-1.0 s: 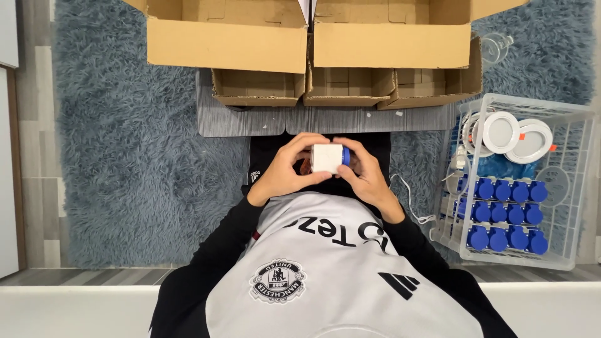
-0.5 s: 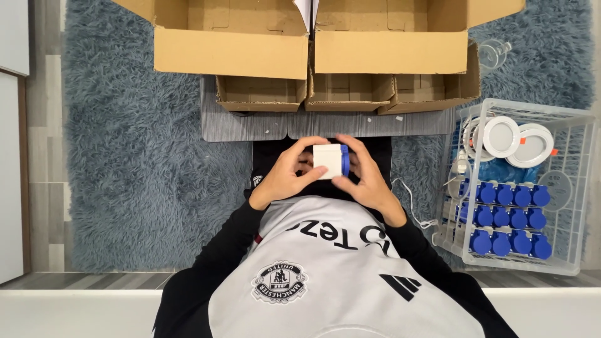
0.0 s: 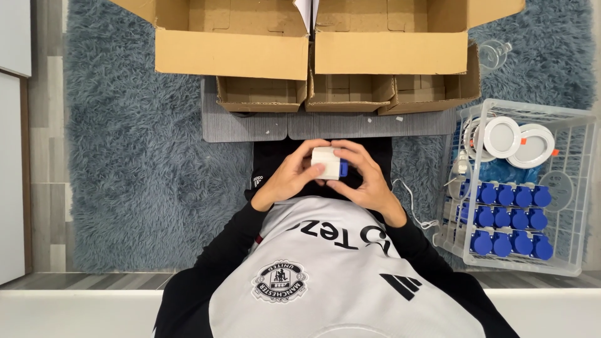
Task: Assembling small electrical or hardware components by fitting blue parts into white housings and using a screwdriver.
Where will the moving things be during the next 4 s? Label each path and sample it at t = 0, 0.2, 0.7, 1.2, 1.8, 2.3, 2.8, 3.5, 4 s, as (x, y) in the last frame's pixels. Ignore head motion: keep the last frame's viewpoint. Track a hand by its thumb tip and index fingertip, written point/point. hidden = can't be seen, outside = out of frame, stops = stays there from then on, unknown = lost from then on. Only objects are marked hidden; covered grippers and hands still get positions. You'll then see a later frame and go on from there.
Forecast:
white socket housing with blue cap: (329, 163) (333, 162) (332, 166) (333, 163) (330, 160) (329, 160) (331, 157) (331, 159) (342, 159)
left hand: (322, 165)/(328, 143) (331, 184)/(331, 144) (322, 167)/(329, 145) (329, 186)/(330, 143) (329, 182)/(331, 146) (324, 181)/(319, 140) (331, 175)/(331, 145) (324, 162)/(328, 137) (337, 184)/(338, 150)
right hand: (328, 182)/(334, 148) (337, 173)/(340, 135) (328, 182)/(335, 150) (334, 171)/(337, 140) (327, 185)/(337, 137) (329, 179)/(334, 139) (334, 183)/(338, 136) (333, 176)/(336, 149) (346, 165)/(348, 134)

